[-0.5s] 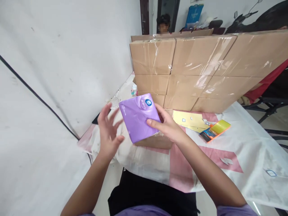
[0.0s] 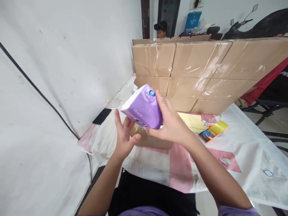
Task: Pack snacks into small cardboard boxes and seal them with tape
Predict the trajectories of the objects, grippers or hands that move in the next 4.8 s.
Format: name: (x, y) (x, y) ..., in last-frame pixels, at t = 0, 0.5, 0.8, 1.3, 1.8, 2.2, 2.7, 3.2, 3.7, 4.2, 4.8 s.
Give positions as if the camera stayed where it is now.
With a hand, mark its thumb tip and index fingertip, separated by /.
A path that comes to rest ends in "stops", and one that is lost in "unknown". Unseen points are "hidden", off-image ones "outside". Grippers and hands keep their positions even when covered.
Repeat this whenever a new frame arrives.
small cardboard box with yellowish taped flaps: (153, 138) (157, 136) (156, 134) (156, 134) (156, 134) (155, 130) (155, 130) (155, 130) (156, 130) (159, 133) (159, 133)
purple soft packet: (144, 108) (150, 122) (150, 125) (151, 127) (151, 130) (158, 124) (158, 124) hidden hidden hidden hidden
orange and blue tape dispenser with yellow roll: (214, 131) (214, 131) (214, 131) (214, 131) (214, 131) (214, 131) (214, 131) (214, 131) (211, 133) (202, 139) (194, 146)
left hand: (144, 132)/(123, 108) (140, 141)/(145, 139) (137, 143)/(146, 136) (135, 142)/(145, 134) (135, 143)/(144, 133) (134, 131)/(136, 125) (136, 128)/(136, 121) (151, 133)/(154, 127) (152, 137)/(154, 127) (166, 149)/(171, 143) (190, 155)/(188, 159)
right hand: (147, 127)/(155, 90) (160, 133)/(152, 108) (159, 136)/(151, 114) (161, 136)/(153, 121) (158, 133)/(158, 134) (179, 122)/(174, 121) (181, 119)/(178, 112) (179, 133)/(173, 128) (214, 129)/(214, 127) (210, 135)/(204, 131) (210, 147)/(194, 149)

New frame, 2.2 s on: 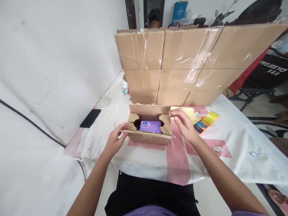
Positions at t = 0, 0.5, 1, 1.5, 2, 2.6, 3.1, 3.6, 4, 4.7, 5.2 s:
orange and blue tape dispenser with yellow roll: (207, 122) (207, 122) (207, 122) (206, 124) (201, 132) (195, 141) (195, 140) (196, 134) (198, 132) (201, 140) (198, 148)
strip of clear tape: hidden hidden hidden hidden hidden (188, 153) (187, 161) (185, 161) (185, 160) (188, 168) (194, 179)
left hand: (127, 131)/(129, 124) (129, 128)/(129, 120) (146, 131)/(148, 124) (147, 135)/(148, 125) (163, 146)/(168, 140) (187, 149)/(185, 154) (187, 154)/(183, 157) (187, 156)/(182, 157) (186, 165)/(179, 161) (175, 160)/(173, 158) (200, 151)/(196, 118)
right hand: (174, 117)/(169, 116) (175, 114)/(172, 106) (174, 128)/(168, 123) (207, 120)/(207, 118) (205, 127)/(198, 124) (206, 139)/(190, 143) (204, 140)/(189, 143) (212, 129)/(199, 136) (217, 126)/(199, 128) (220, 135)/(202, 139) (216, 140)/(192, 143)

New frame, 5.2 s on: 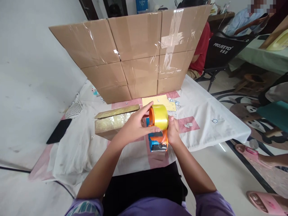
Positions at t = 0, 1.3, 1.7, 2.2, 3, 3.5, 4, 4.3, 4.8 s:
orange and blue tape dispenser with yellow roll: (158, 127) (158, 132) (160, 128) (159, 125) (157, 128) (157, 131) (158, 133) (159, 137) (181, 113)
strip of clear tape: (158, 155) (155, 161) (153, 158) (148, 153) (148, 153) (148, 154) (152, 155) (152, 157) (119, 147)
left hand: (160, 130)/(155, 101) (150, 155)/(150, 161) (153, 156)/(151, 161) (148, 149)/(144, 159) (149, 147)/(146, 154) (148, 149)/(147, 155) (151, 150)/(150, 155) (153, 154)/(152, 159) (115, 144)/(116, 147)
right hand: (171, 116)/(158, 125) (164, 121)/(156, 128) (166, 118)/(161, 124) (164, 115)/(158, 120) (164, 117)/(157, 122) (165, 119)/(155, 125) (168, 120)/(162, 123) (167, 123)/(160, 126) (192, 104)/(182, 106)

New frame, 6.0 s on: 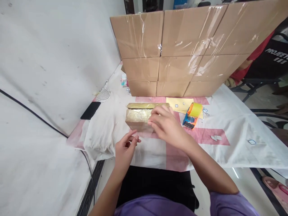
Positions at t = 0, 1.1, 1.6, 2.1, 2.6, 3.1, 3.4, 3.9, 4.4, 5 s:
small white square sticker: (176, 106) (176, 106) (176, 106) (176, 106) (177, 105) (177, 104) (177, 103) (170, 119) stops
strip of clear tape: (143, 130) (132, 110) (132, 109) (132, 113) hidden hidden hidden hidden hidden hidden
left hand: (138, 137)/(137, 131) (131, 115)/(132, 124) (130, 115)/(130, 123) (129, 117)/(126, 126) (129, 118)/(121, 129) (129, 118)/(122, 129) (128, 117)/(121, 128) (128, 116)/(124, 123) stops
right hand: (151, 121)/(151, 126) (133, 103)/(136, 106) (135, 101)/(137, 104) (132, 106)/(134, 105) (156, 97)/(158, 97) (178, 104)/(176, 105) (176, 102)/(177, 104) (172, 118)/(172, 120) (169, 119)/(170, 119) (171, 128)/(167, 118)

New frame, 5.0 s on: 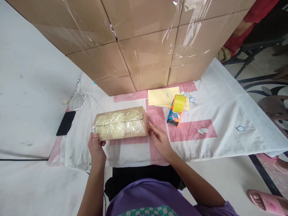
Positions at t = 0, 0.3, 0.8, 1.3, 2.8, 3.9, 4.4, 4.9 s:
small cardboard box with yellowish taped flaps: (121, 124) (120, 124) (120, 124) (120, 128) (234, 70) (218, 76) stops
small plain cardboard box: hidden hidden hidden hidden hidden (80, 70) (80, 67) (71, 76)
pink, white and blue soft packet: (92, 80) (92, 80) (92, 80) (92, 80) (92, 80) (92, 80) (77, 82) hidden
left hand: (98, 133)/(99, 138) (98, 133)/(99, 138) (98, 133)/(100, 136) (100, 138)/(97, 140) (231, 78)/(231, 67) (68, 80)/(68, 81) (66, 74)/(78, 81) unknown
right hand: (151, 132)/(145, 122) (151, 134)/(146, 121) (151, 134)/(146, 120) (146, 142)/(149, 124) (217, 94)/(236, 85) (85, 87)/(93, 75) (83, 78)/(90, 69) (76, 88)/(79, 70)

